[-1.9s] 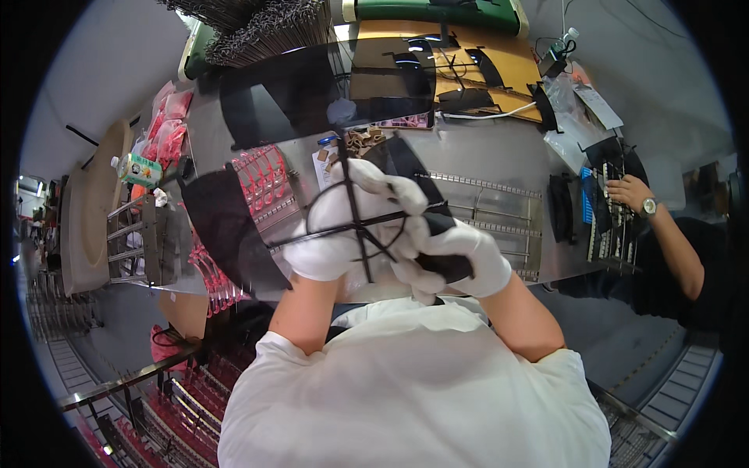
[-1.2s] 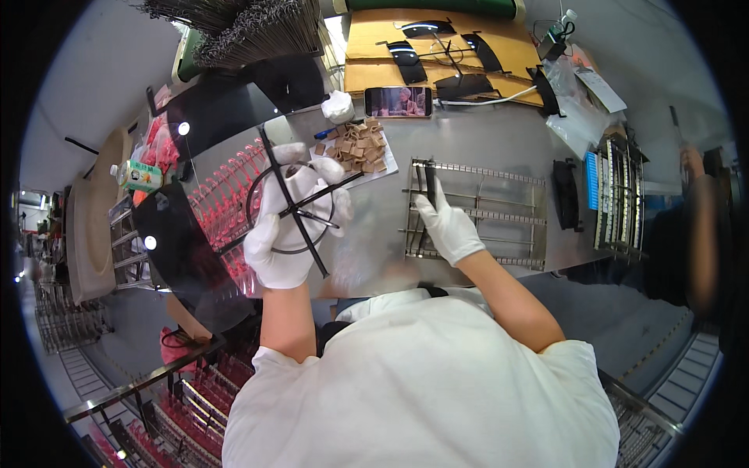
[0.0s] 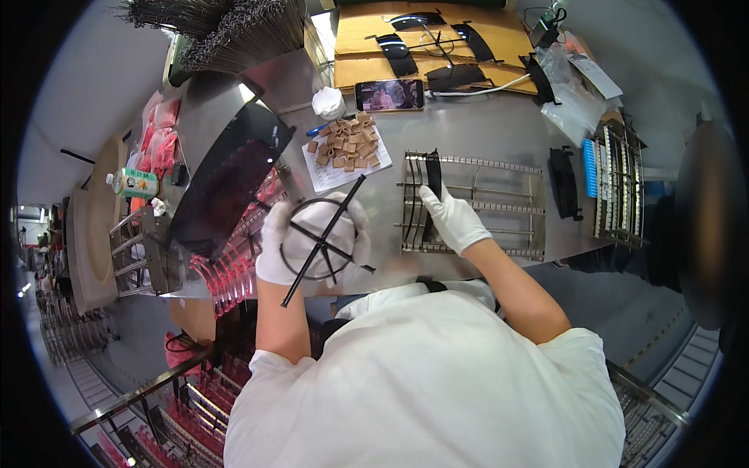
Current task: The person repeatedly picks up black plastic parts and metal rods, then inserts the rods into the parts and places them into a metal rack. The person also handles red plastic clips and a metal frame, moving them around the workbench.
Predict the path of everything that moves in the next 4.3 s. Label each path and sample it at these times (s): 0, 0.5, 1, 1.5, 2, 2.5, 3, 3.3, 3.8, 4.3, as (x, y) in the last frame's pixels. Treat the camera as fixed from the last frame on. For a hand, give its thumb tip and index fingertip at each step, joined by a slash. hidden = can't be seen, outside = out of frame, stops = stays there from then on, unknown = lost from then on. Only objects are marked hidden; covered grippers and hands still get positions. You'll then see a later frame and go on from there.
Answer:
black ring-and-cross plastic sprue: (321, 241) (363, 296) hidden hidden hidden hidden hidden hidden hidden hidden
curved black lens: (229, 178) (382, 243) (454, 190) (430, 222) hidden hidden hidden (433, 204) stops
black ring-and-cross plastic sprue: (437, 43) (437, 43) (437, 43) (437, 43) (437, 43) (436, 42) (467, 137) (337, 113) (301, 139) (353, 187)
curved black lens: (455, 77) (455, 77) (455, 77) (455, 77) (442, 84) (447, 70) (477, 140) (471, 167) (448, 195) hidden
curved black lens: (474, 41) (474, 41) (474, 41) (474, 41) (474, 41) (468, 60) (456, 262) (381, 48) (419, 93) (444, 127)
curved black lens: (415, 20) (415, 20) (415, 20) (415, 20) (415, 20) (418, 33) (440, 22) (230, 45) (253, 73) hidden
curved black lens: (397, 54) (397, 54) (397, 54) (397, 54) (397, 54) (390, 49) (307, 124) (238, 211) (284, 219) (283, 220)
left hand: (261, 198)/(360, 217) (399, 271)/(393, 273) (74, 245)/(83, 200) (424, 164)/(422, 143) (461, 217)/(458, 173) (459, 206)/(453, 160) (477, 152)/(467, 72) (378, 124)/(340, 51) (350, 149)/(332, 96) (359, 187)/(372, 121)
right hand: (418, 191)/(437, 177) (412, 246)/(357, 191) (456, 188)/(443, 202) (417, 196)/(449, 166) (456, 83)/(444, 71) (469, 87)/(456, 64) (470, 177)/(468, 139) (471, 191)/(466, 153) (452, 192)/(442, 195) (454, 168)/(464, 119)

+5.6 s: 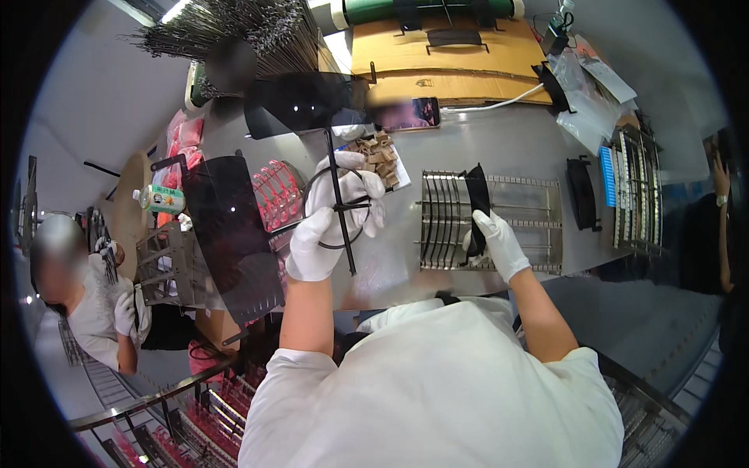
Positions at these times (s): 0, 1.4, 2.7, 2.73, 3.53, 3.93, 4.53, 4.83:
black ring-and-cross plastic sprue: (339, 207) (352, 256) (357, 244) (355, 238) hidden hidden hidden hidden
curved black lens: (307, 103) (478, 214) (465, 220) (465, 220) hidden hidden hidden hidden
curved black lens: (232, 238) (276, 177) (481, 219) (481, 216) (472, 217) stops
pink lens pair on sprue: hidden hidden hidden hidden hidden (208, 84) (208, 84) (233, 104)
left hand: (321, 215)/(360, 155) (307, 222)/(393, 223) (332, 194)/(395, 212) (323, 186)/(391, 196) (462, 155)/(467, 145) (386, 271)/(383, 269) (243, 139)/(231, 132) (251, 104)/(241, 109)
right hand: (474, 209)/(468, 219) (461, 210)/(469, 209) (472, 208)/(471, 206) (469, 209)/(474, 200) (502, 220)/(511, 199) (517, 220)/(520, 200) (346, 246)/(323, 231) (360, 223)/(348, 211)

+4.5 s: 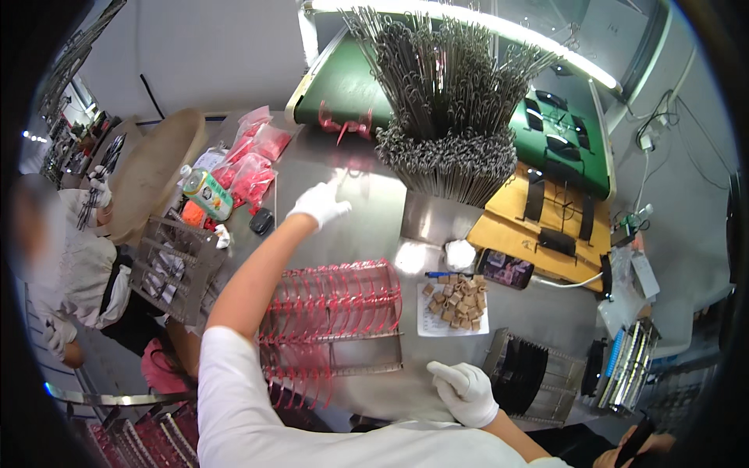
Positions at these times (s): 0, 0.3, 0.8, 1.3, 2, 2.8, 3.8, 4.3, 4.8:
pink lens pair on sprue: (345, 124) (340, 146) (364, 155) (349, 151) (376, 434) (385, 439) (421, 375) (412, 380) (412, 371)
left hand: (352, 204)/(337, 183) (354, 159)/(338, 154) (336, 164)/(327, 161) (326, 145)/(323, 143) (316, 405)/(319, 406) (337, 431)/(329, 419) (351, 398)/(345, 358) (370, 381)/(357, 349) (368, 358)/(358, 334)
right hand: (441, 380)/(435, 366) (464, 368)/(460, 355) (452, 372)/(449, 355) (452, 380)/(448, 365) (410, 424)/(397, 426) (425, 424)/(408, 428) (443, 372)/(429, 381) (436, 381)/(420, 389) (439, 385)/(421, 388)

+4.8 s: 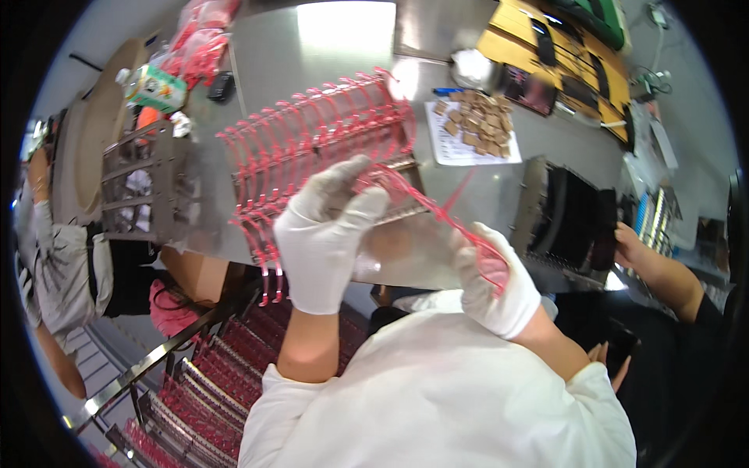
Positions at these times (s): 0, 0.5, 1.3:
pink lens pair on sprue: (440, 212) (435, 212) (415, 197)
left hand: (380, 192)/(358, 161) (376, 186)/(361, 159) (309, 175)/(320, 160)
right hand: (481, 227)/(460, 233) (480, 225)/(457, 231) (474, 211)/(437, 220)

